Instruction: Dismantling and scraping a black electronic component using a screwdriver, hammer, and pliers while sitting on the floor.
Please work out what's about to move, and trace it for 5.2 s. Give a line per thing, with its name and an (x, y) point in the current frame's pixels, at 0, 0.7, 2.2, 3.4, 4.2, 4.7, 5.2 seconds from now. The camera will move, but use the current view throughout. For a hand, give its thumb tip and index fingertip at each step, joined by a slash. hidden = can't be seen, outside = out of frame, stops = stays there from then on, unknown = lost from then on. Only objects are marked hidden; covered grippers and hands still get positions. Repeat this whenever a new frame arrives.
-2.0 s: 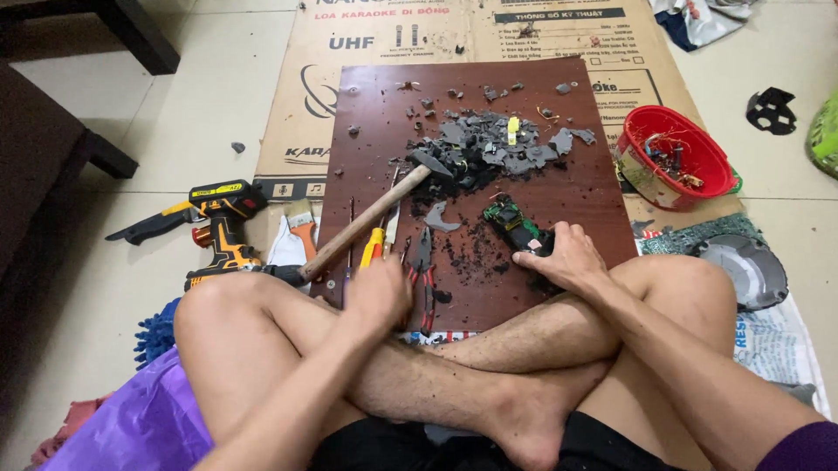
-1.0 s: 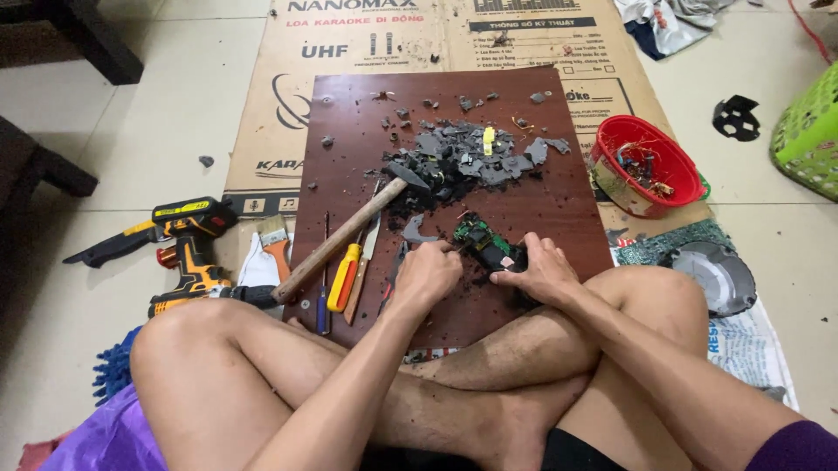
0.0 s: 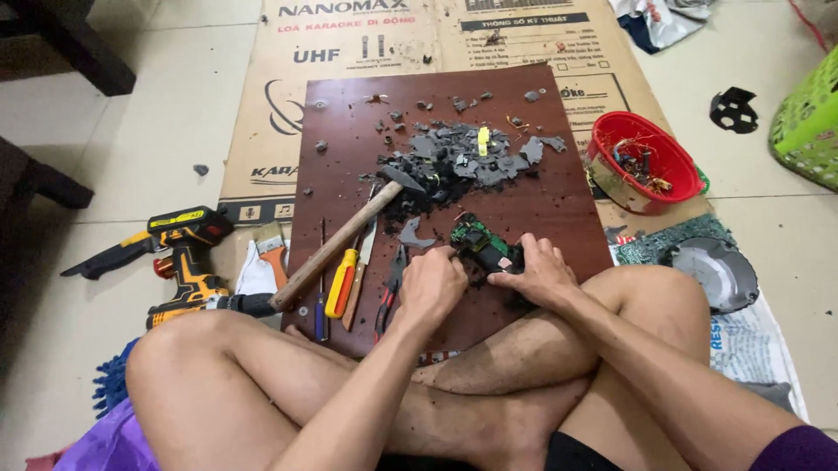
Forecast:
black electronic component with green circuit board: (490, 251) (491, 254) (500, 255) (499, 244) (503, 259) (502, 262) (503, 285)
red and black pliers: (392, 288) (392, 288) (392, 288) (392, 288) (394, 314) (385, 301) (404, 279)
left hand: (453, 261)/(458, 259) (442, 274)/(443, 279) (460, 249)/(466, 250) (356, 294)/(350, 271) (382, 306)/(374, 292) (388, 312)/(393, 305) (387, 259)/(389, 221)
right hand: (492, 279)/(521, 251) (493, 282)/(522, 253) (492, 275)/(509, 259) (504, 267)/(531, 235) (503, 258)/(515, 261) (501, 262)/(513, 266) (495, 280)/(515, 283)

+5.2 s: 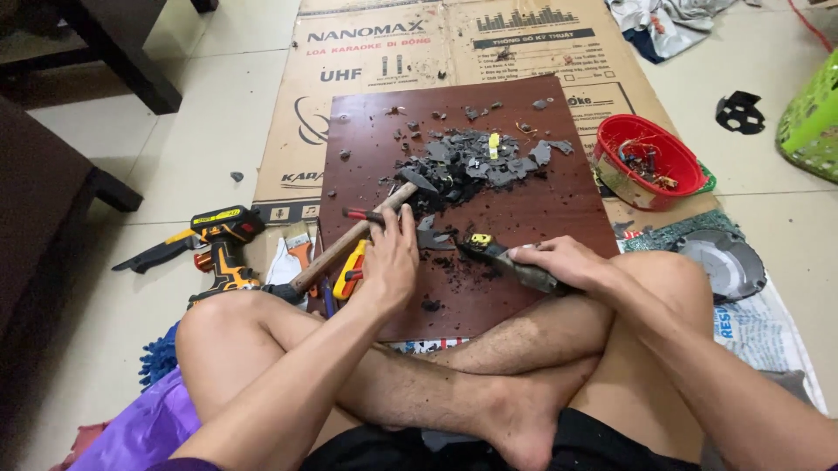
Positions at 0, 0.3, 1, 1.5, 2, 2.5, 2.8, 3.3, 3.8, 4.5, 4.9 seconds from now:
black electronic component with green circuit board: (508, 263) (504, 263) (494, 269) (492, 263) stops
red and black pliers: (416, 238) (428, 233) (443, 252) (434, 287) (438, 254) (442, 250) (437, 276) (437, 283) (441, 303) (413, 263) (425, 250)
left hand: (401, 241)/(403, 207) (423, 243)/(427, 208) (434, 245)/(427, 245) (437, 263)/(423, 275) (427, 258)/(422, 253) (436, 244)/(432, 247) (438, 270)/(430, 268) (448, 289)/(436, 283) (465, 294)/(450, 296) (403, 273)/(395, 273) (416, 265)/(409, 227)
right hand: (499, 256)/(519, 264) (496, 259)/(519, 268) (500, 291)/(518, 259) (501, 282)/(518, 252) (498, 287)/(518, 264) (493, 294)/(518, 266) (498, 287)/(519, 257) (503, 289)/(516, 250) stops

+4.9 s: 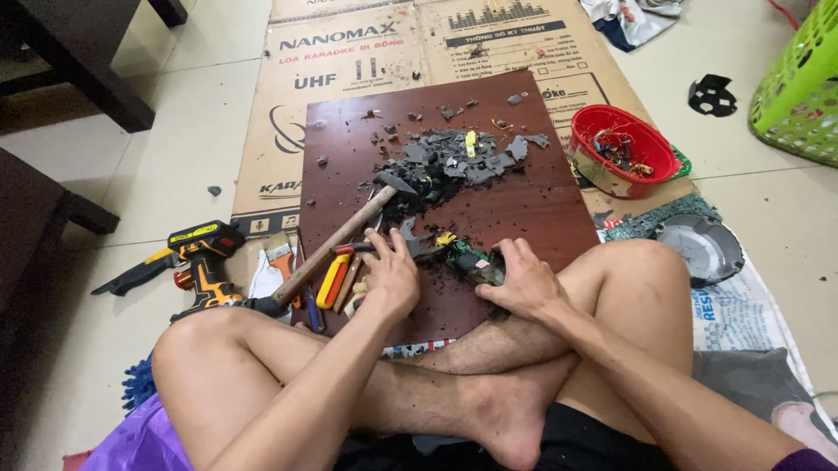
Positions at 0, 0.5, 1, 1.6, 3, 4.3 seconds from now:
red and black pliers: (407, 255) (407, 254) (418, 263) (416, 272) (416, 291) (409, 263)
left hand: (398, 271)/(390, 233) (411, 259)/(405, 231) (412, 293)/(397, 246) (394, 275)/(387, 256) (432, 303)/(400, 302) (422, 285)/(404, 276)
right hand: (486, 291)/(496, 255) (486, 291)/(498, 252) (485, 292)/(498, 255) (486, 292)/(499, 254) (407, 314)/(399, 316) (475, 283)/(499, 264)

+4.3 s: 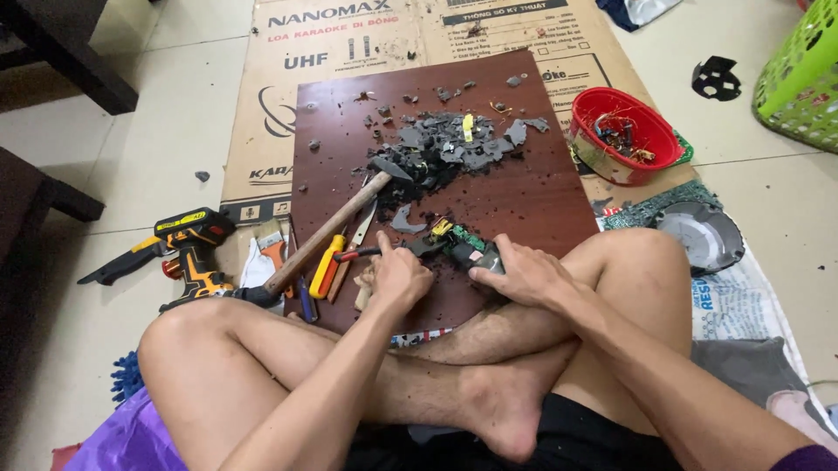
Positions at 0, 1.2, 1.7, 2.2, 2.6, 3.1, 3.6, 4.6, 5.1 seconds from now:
red and black pliers: (407, 251) (406, 260) (408, 262) (410, 260) (414, 257) (415, 263) (345, 236) (366, 263) (345, 254)
small screwdriver with beige wrapped handle: (365, 288) (365, 288) (365, 288) (365, 288) (365, 288) (365, 288) (365, 288) (352, 293) (345, 295)
left hand: (421, 275)/(402, 265) (411, 307)/(390, 270) (405, 303)/(390, 275) (409, 288)/(400, 282) (406, 281)/(398, 273) (414, 284)/(411, 284) (337, 257)/(340, 250) (372, 274)/(356, 271) (354, 261)/(341, 250)

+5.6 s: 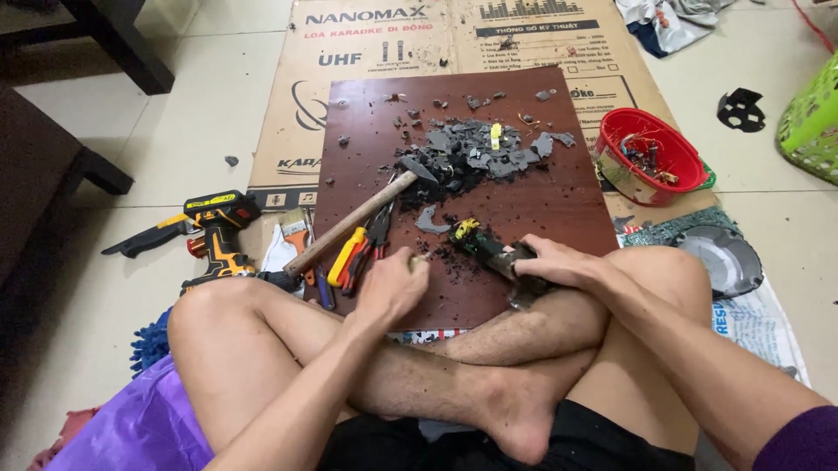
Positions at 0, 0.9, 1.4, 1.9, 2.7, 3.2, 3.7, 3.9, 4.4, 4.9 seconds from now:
small screwdriver with beige wrapped handle: (418, 263) hidden hidden hidden hidden hidden hidden hidden hidden (420, 318)
left hand: (424, 269)/(419, 270) (448, 261)/(451, 267) (452, 256)/(458, 265) (449, 256)/(448, 262) (457, 248)/(457, 243) (462, 262)/(464, 261) (460, 243)/(465, 248) (459, 253)/(461, 250) (456, 250)/(461, 257) (402, 276)/(394, 273)
right hand: (510, 270)/(517, 254) (505, 271)/(516, 265) (497, 266)/(516, 263) (498, 274)/(515, 266) (494, 271)/(515, 264) (492, 273)/(512, 264) (498, 268)/(516, 264) (495, 267)/(514, 264) (491, 272)/(516, 262) (500, 273)/(512, 244)

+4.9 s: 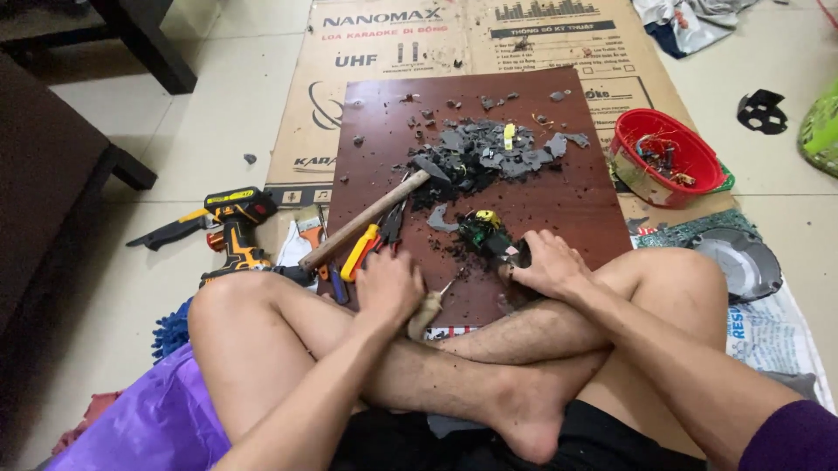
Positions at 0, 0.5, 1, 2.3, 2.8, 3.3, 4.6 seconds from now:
black electronic component with green circuit board: (498, 245) (504, 253) (512, 258) (510, 257) (509, 255) (509, 258) (507, 263)
red and black pliers: (386, 242) (394, 247) (408, 245) (444, 230) (434, 253) (443, 246) (442, 271)
left hand: (415, 273)/(407, 269) (385, 248)/(378, 246) (400, 255)/(394, 255) (450, 243)/(446, 229) (455, 254)/(440, 249) (442, 261)/(428, 242) (437, 298)/(416, 273)
right hand: (512, 272)/(525, 244) (531, 275)/(524, 235) (546, 274)/(529, 236) (542, 274)/(529, 235) (539, 271)/(527, 235) (539, 277)/(528, 239) (525, 284)/(520, 244)

